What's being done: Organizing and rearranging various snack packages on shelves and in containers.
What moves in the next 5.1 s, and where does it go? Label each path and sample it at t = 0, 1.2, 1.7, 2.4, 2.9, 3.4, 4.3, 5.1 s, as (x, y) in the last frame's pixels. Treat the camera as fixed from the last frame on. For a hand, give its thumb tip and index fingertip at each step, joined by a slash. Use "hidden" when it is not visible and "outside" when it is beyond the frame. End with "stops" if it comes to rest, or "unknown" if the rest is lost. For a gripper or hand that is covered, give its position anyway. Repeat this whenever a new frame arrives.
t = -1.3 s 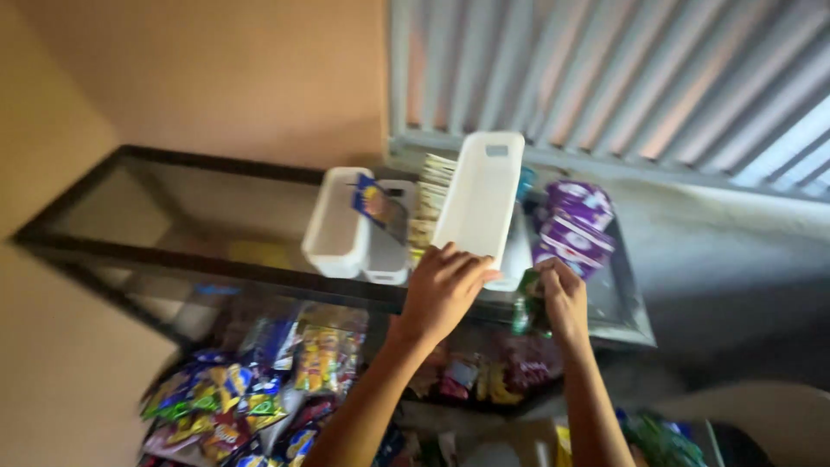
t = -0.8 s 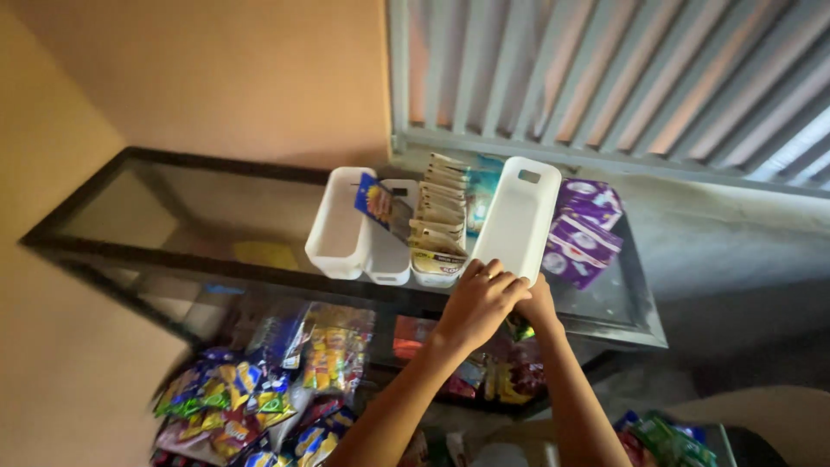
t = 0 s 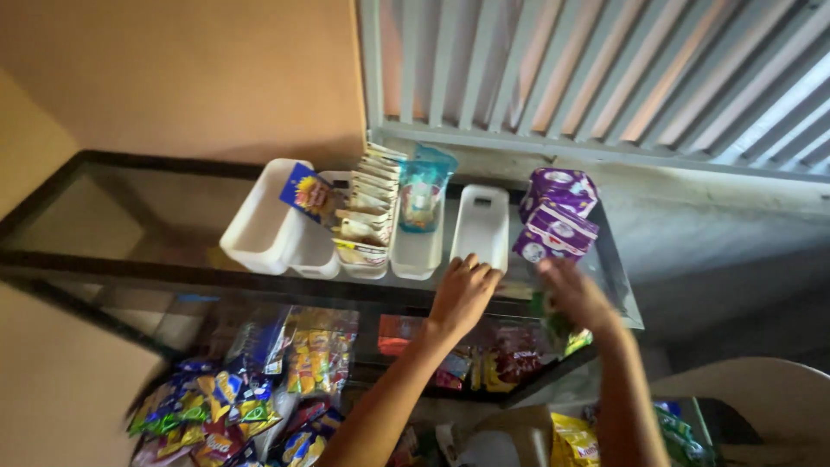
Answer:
white plastic tray: (480, 231) (502, 247) (502, 239) (421, 205) (421, 205) (421, 205) (496, 233) (511, 229)
green Milo sachet: (555, 322) (501, 203) (516, 180) stops
green Milo sachet: hidden hidden hidden (624, 424) (624, 424) (661, 429) (504, 193) (539, 172)
left hand: (496, 286)/(494, 281) (529, 298)/(516, 298) (540, 296)/(528, 276) (616, 449)/(623, 441) (618, 441)/(622, 437) (645, 422)/(644, 423) (508, 285)/(512, 279) (528, 288)/(539, 256)
right hand: (542, 272)/(537, 261) (503, 240)/(502, 235) (533, 265)/(526, 244) outside outside/(637, 438) outside/(685, 457) (523, 187)/(523, 175) (564, 191)/(579, 169)

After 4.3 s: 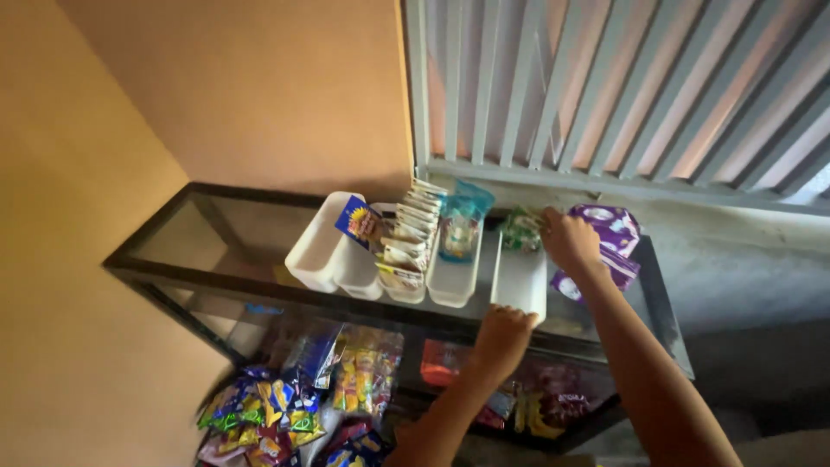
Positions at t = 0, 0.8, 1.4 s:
white plastic tray: (520, 272) (528, 270) (460, 231)
green Milo sachet: (521, 233) (541, 217) (541, 217)
left hand: (526, 327)/(531, 321) (540, 333)/(552, 300) (674, 452)/(709, 434)
right hand: (543, 228)/(545, 216) (579, 235)/(593, 212) outside

